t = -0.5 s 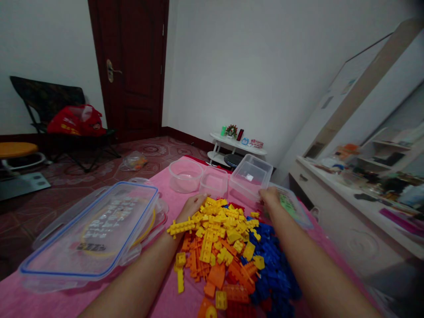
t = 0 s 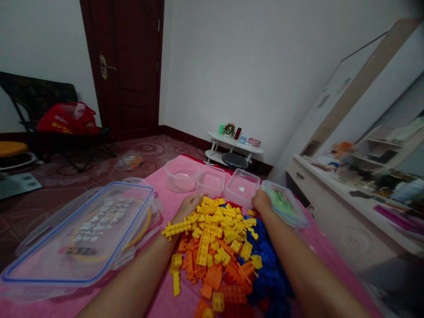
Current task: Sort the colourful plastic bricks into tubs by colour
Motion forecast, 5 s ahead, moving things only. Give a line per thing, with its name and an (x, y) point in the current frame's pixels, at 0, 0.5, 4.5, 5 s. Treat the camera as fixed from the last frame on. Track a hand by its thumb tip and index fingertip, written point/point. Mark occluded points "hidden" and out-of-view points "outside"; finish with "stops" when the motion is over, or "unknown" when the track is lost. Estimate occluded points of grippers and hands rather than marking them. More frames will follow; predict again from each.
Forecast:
larger clear rectangular plastic tub: (284, 208) (284, 208) (285, 194) (259, 202)
pile of colourful plastic bricks: (224, 247) (225, 250) (237, 268) (234, 254)
left hand: (205, 194)/(208, 196) (205, 195)/(209, 196) (222, 274)/(234, 231) (270, 306)/(268, 233)

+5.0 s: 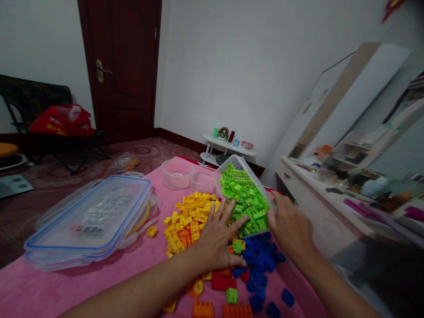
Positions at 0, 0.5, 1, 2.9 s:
left hand: (248, 272)/(248, 217) (244, 239)/(236, 196) (235, 229)/(229, 200) (229, 226)/(228, 201)
right hand: (273, 207)/(273, 193) (272, 219)/(265, 202) (283, 225)/(277, 206) unknown

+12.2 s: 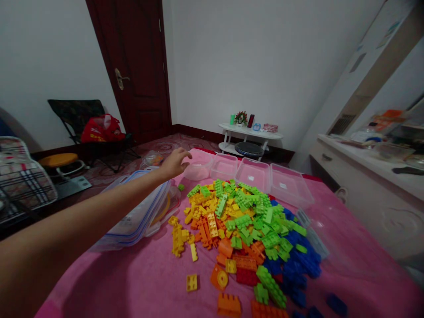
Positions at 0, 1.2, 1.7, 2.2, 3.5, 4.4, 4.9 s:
stack of clear lids with coloured seals: (136, 212) (136, 212) (126, 203) (124, 206) stops
clear lid with blue seal: (134, 209) (134, 209) (126, 199) (124, 202) stops
pile of colourful plastic bricks: (244, 231) (244, 231) (244, 231) (244, 231) (231, 235) (223, 234) (222, 235)
left hand: (187, 164)/(192, 160) (178, 198)/(180, 180) (127, 240)/(141, 216) (156, 260)/(172, 225) (196, 185)/(204, 180) (201, 187)/(204, 181) (197, 186)/(202, 183)

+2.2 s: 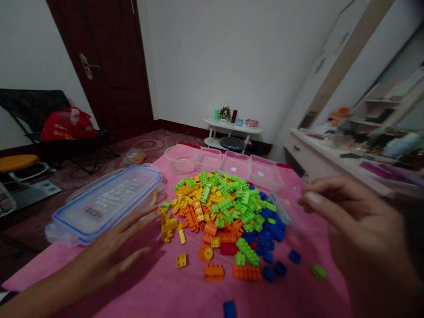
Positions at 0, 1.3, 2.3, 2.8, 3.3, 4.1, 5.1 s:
pile of colourful plastic bricks: (227, 215) (215, 218) (208, 218) (207, 218) (209, 221) (198, 222) (212, 220)
left hand: (146, 246)/(160, 214) (182, 177)/(189, 172) (187, 178)/(190, 174) (183, 178)/(188, 176) (185, 178)/(188, 177) (176, 175)/(183, 173) (219, 202)/(209, 203)
right hand: (307, 202)/(307, 201) (195, 193)/(200, 173) unknown

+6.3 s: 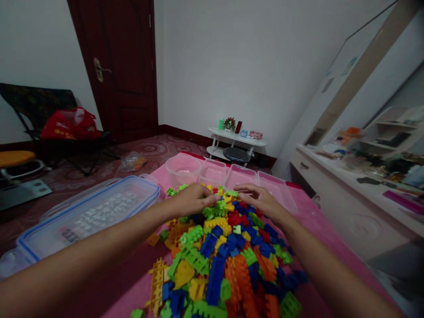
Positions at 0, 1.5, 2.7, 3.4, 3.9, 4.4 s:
pile of colourful plastic bricks: (222, 250) (218, 262) (219, 268) (217, 262) (215, 261) (216, 277)
left hand: (218, 197)/(211, 205) (191, 211)/(190, 200) (217, 225)/(214, 211) (182, 193)/(174, 190) (195, 202)/(196, 188) (237, 217)/(240, 203)

